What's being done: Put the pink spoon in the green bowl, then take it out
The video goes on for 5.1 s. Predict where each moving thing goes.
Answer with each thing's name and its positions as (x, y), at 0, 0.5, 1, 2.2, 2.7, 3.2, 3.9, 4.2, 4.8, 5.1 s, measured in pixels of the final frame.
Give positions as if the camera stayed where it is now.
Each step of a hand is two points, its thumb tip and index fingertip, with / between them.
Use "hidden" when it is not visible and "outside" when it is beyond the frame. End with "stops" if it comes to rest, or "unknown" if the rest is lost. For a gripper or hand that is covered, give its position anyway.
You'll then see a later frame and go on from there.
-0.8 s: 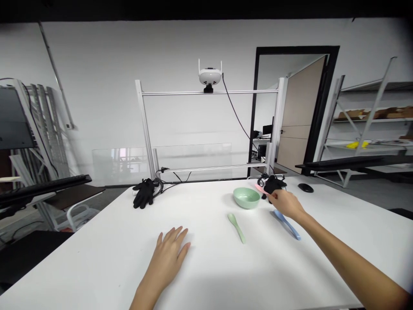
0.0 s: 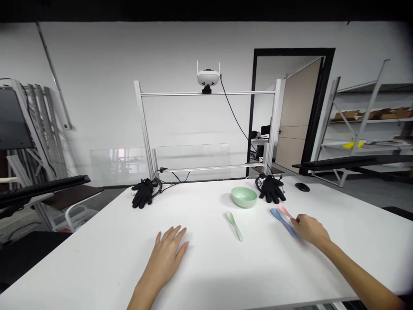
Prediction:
blue spoon: (283, 221) (283, 221) (283, 221) (271, 217) (259, 220) stops
right hand: (294, 220)/(298, 228) (295, 223)/(299, 231) (294, 222)/(300, 232) (278, 221)/(280, 223) (265, 225)/(268, 230) (264, 228)/(267, 234) (262, 227)/(267, 232) (260, 222)/(263, 224) (249, 224)/(250, 215) (249, 224)/(250, 215)

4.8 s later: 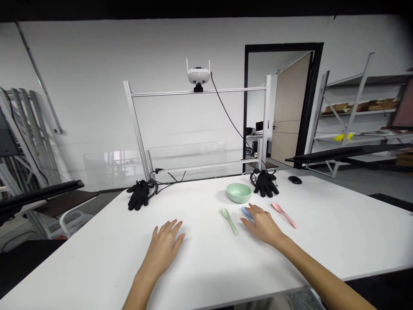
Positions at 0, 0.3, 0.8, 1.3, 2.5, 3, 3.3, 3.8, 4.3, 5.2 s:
pink spoon: (284, 214) (284, 214) (283, 213) (282, 213) (240, 191) (241, 194) stops
right hand: (244, 218)/(245, 210) (244, 219)/(244, 210) (263, 209)/(266, 207) (285, 214)/(289, 217) (240, 190)/(246, 191) (238, 194)/(247, 191) (239, 195)/(248, 192) (241, 190)/(245, 187) (241, 216)/(242, 208) (241, 224)/(241, 216)

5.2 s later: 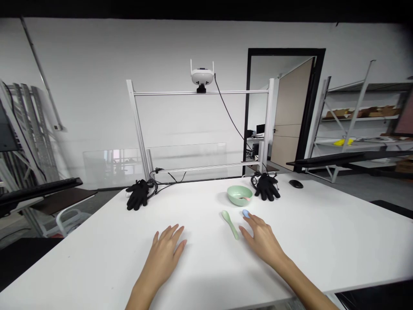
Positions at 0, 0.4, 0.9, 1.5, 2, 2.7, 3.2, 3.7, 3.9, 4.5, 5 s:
pink spoon: (246, 199) (246, 199) (244, 196) (241, 192) (252, 202) (260, 218) stops
blue spoon: (247, 214) (247, 214) (247, 214) (247, 214) (247, 214) (247, 214) (247, 214) (247, 214) (247, 214) (247, 214) (252, 220)
right hand: (243, 227)/(242, 219) (246, 200)/(247, 198) unknown

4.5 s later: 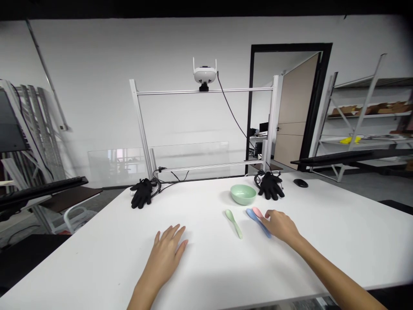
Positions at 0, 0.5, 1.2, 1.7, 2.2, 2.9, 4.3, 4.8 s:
blue spoon: (258, 221) (257, 220) (271, 211) (277, 215) stops
right hand: (258, 210)/(267, 222) (264, 224)/(264, 225) (277, 216)/(279, 219) (283, 220)/(285, 222) (283, 222)/(285, 224) (268, 208)/(272, 211) (250, 221)/(250, 215) (265, 219)/(270, 224)

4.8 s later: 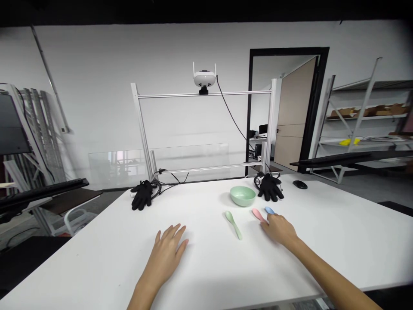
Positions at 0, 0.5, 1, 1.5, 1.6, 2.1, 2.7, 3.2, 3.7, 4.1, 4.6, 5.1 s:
pink spoon: (262, 219) (262, 210) (245, 195) (245, 198) (245, 198) (248, 200) (248, 200) (248, 200) (246, 198) (246, 194) (255, 213) (257, 220)
right hand: (265, 220)/(269, 226) (268, 214)/(270, 220) (244, 193)/(252, 197) unknown

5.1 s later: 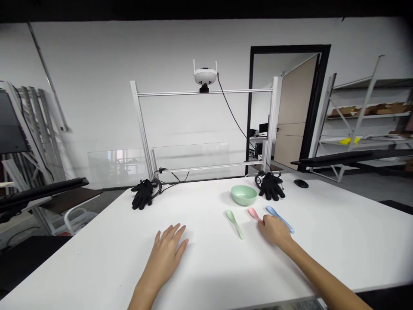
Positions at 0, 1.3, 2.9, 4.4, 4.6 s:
pink spoon: (258, 219) (257, 219) (257, 218) (246, 196) (246, 197)
right hand: (263, 221)/(266, 228) (262, 222)/(265, 224) (257, 216)/(265, 223) (243, 196)/(252, 195) (246, 196)/(253, 195)

